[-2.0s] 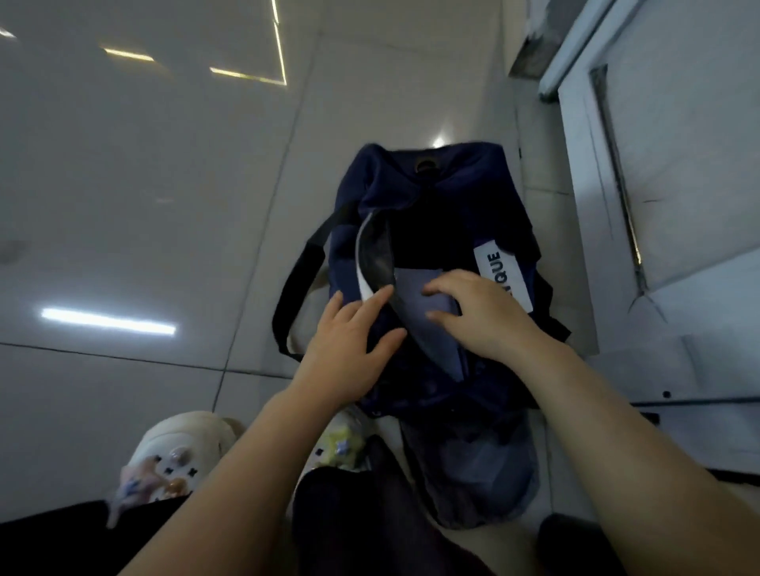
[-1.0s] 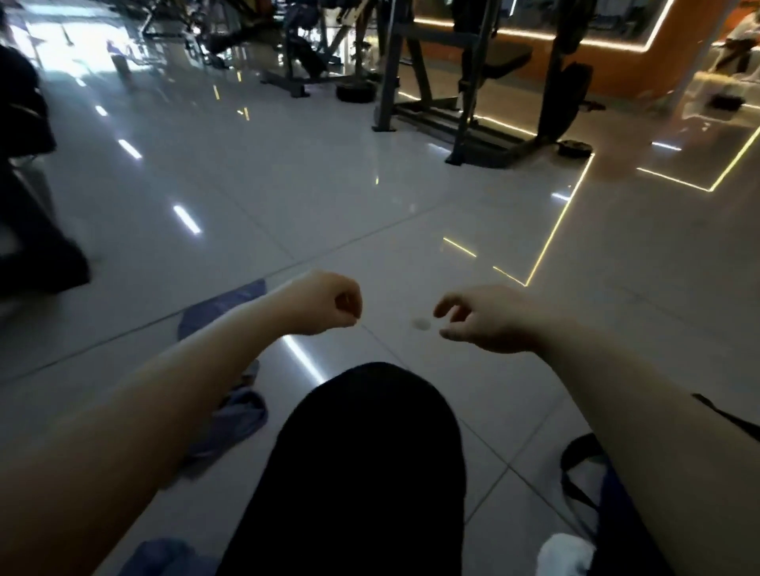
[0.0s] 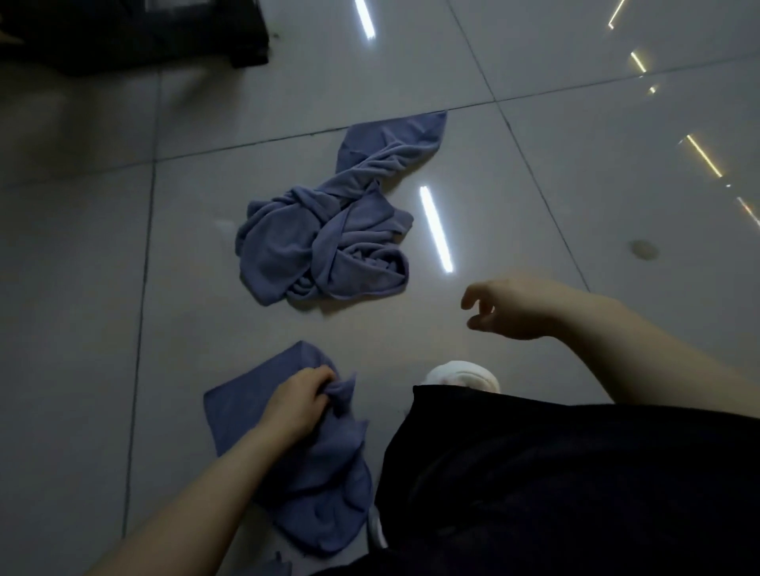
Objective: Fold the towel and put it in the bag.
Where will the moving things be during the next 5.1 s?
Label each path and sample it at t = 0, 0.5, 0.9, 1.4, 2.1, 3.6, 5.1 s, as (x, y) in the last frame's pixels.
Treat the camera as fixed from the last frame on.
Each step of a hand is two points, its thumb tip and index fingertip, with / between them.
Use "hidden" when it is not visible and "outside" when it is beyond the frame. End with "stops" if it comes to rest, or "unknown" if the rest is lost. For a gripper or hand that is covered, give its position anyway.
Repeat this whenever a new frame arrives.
purple-blue Yoga Fitness towel: (303, 457) (587, 537) hidden hidden hidden hidden outside
left hand: (327, 388)/(331, 388) (552, 258)/(567, 240) unknown
right hand: (464, 322)/(459, 305) (567, 296)/(562, 254) unknown

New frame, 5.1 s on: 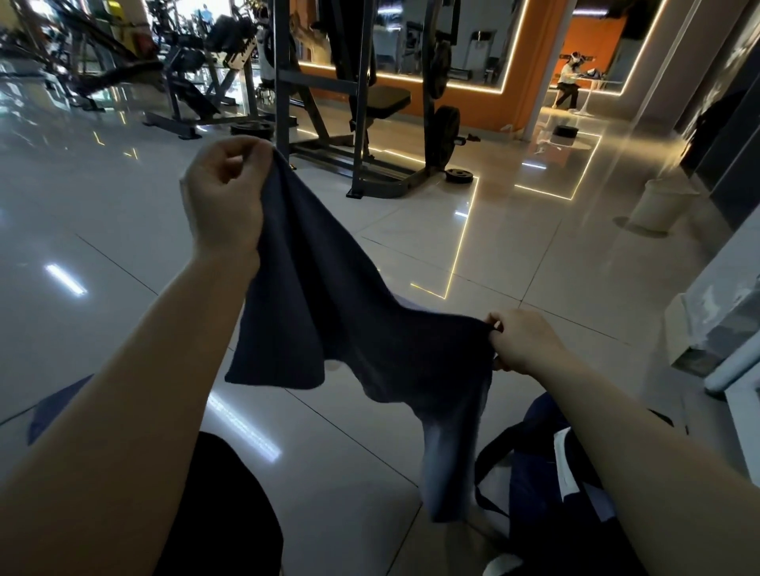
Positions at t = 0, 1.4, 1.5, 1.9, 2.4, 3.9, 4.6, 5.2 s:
purple-blue Yoga Fitness towel: (362, 327) (453, 358) (445, 361) (412, 370) (411, 370) (479, 368) (389, 422) (382, 425)
left hand: (263, 139)/(264, 140) (373, 303)/(372, 299) (352, 276)/(350, 274) (331, 222)/(330, 221) (327, 211)/(326, 210) outside (329, 250)/(321, 256) (346, 306)/(341, 310)
right hand: (500, 336)/(486, 340) (546, 206)/(541, 200) (555, 214)/(553, 208) (549, 239)/(545, 244) (554, 239)/(546, 230) unknown

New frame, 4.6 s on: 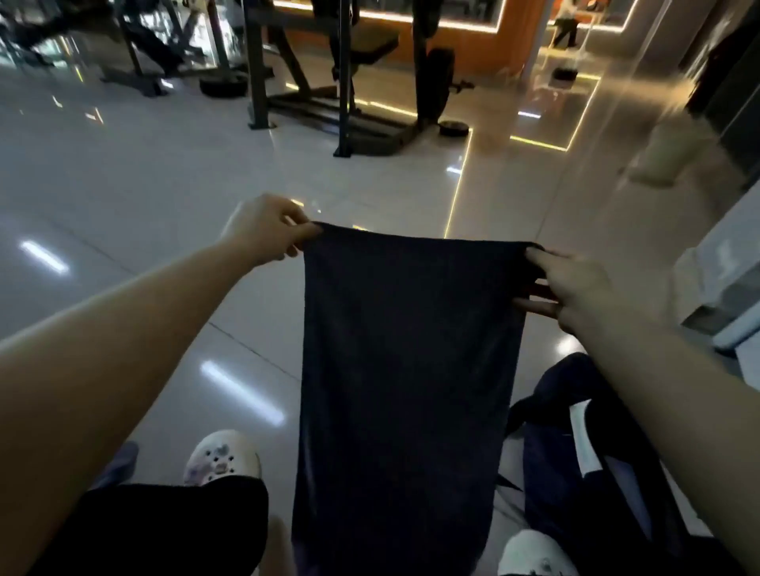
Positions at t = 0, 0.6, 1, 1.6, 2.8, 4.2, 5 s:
purple-blue Yoga Fitness towel: (404, 422) (390, 410) (392, 441) (391, 433) (396, 396) (396, 400) (397, 408)
left hand: (323, 223)/(313, 231) (343, 282)/(338, 287) (334, 406)/(329, 404) (340, 421)/(348, 392) (314, 475)/(308, 484) (348, 493)/(375, 439) (331, 402)/(350, 382)
right hand: (521, 249)/(520, 251) (461, 297)/(455, 299) (459, 418)/(453, 416) (451, 477)/(433, 443) (426, 499)/(419, 463) (461, 519)/(447, 508) (445, 413)/(435, 389)

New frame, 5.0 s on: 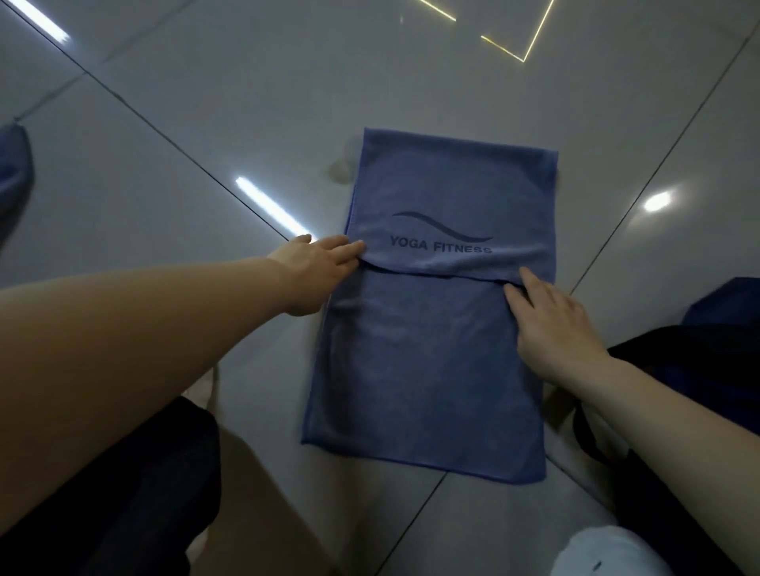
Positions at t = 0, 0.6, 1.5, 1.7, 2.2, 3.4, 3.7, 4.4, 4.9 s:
purple-blue Yoga Fitness towel: (439, 303) (436, 315) (425, 285) (422, 275) (416, 285) (409, 294) (412, 282) (408, 298) hidden
left hand: (330, 281)/(366, 249) (364, 217)/(369, 206) (331, 265)/(338, 266) (319, 226)/(335, 230) (259, 346)/(284, 348) (263, 407)/(286, 382) (310, 376)/(318, 365) (313, 331)/(322, 320) unknown
right hand: (520, 322)/(509, 278) (565, 247)/(562, 231) (503, 321)/(493, 314) (525, 274)/(518, 270) (507, 418)/(501, 400) (502, 405)/(500, 405) (506, 368)/(500, 363) (528, 356)/(526, 347) unknown

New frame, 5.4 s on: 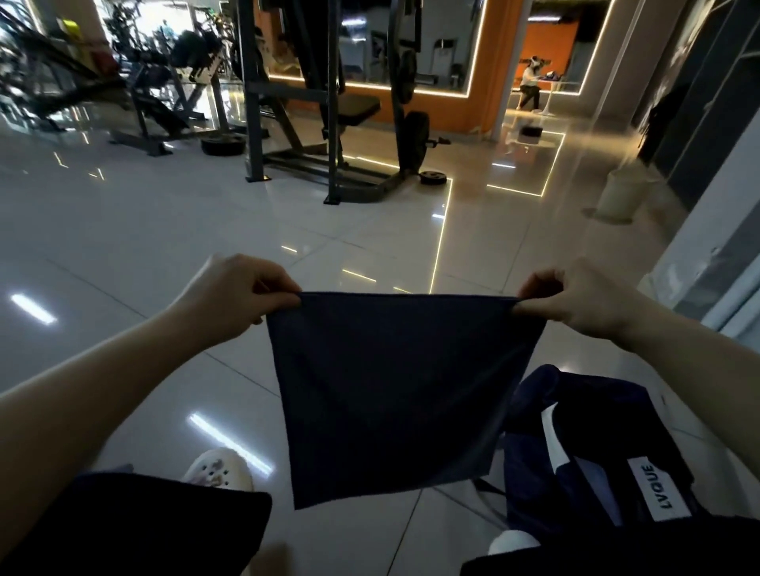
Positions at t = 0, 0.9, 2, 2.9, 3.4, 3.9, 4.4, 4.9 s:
purple-blue Yoga Fitness towel: (398, 390) (411, 383) (375, 445) (367, 416) (367, 416) (368, 445) (367, 460) (369, 486)
left hand: (298, 298)/(301, 295) (318, 335)/(315, 334) (319, 418)/(320, 420) (364, 430)/(356, 407) (363, 470)/(350, 443) (364, 467)/(351, 440) (364, 465)/(351, 436) (367, 511)/(361, 477)
right hand: (508, 309)/(513, 307) (520, 339)/(517, 337) (424, 412)/(424, 411) (389, 421)/(395, 402) (384, 452)/(394, 431) (415, 468)/(437, 462) (419, 491)/(431, 484) (399, 484)/(406, 463)

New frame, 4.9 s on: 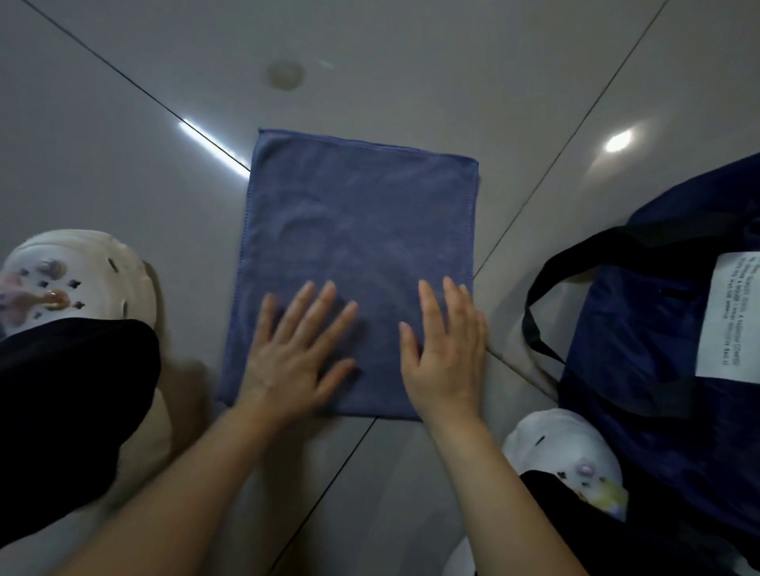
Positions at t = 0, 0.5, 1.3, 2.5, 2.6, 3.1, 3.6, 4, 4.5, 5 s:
purple-blue Yoga Fitness towel: (356, 276) (356, 276) (356, 276) (372, 311) (371, 327) (372, 360) (362, 302) (367, 303) (371, 316) (370, 324)
left hand: (349, 354)/(344, 302) (343, 399)/(337, 336) (259, 497)/(297, 427) (276, 180)/(290, 157) (268, 228)/(287, 220) (266, 415)/(270, 406) (236, 337)/(241, 334) (253, 362)/(257, 359) (259, 366)/(265, 357) (242, 368)/(260, 350)
right hand: (406, 324)/(425, 290) (387, 349)/(411, 301) (428, 510)/(419, 455) (475, 198)/(472, 189) (481, 232)/(470, 218) (463, 422)/(448, 393) (465, 361)/(454, 352) (460, 391)/(447, 383) (456, 414)/(448, 401) (435, 439)/(443, 423)

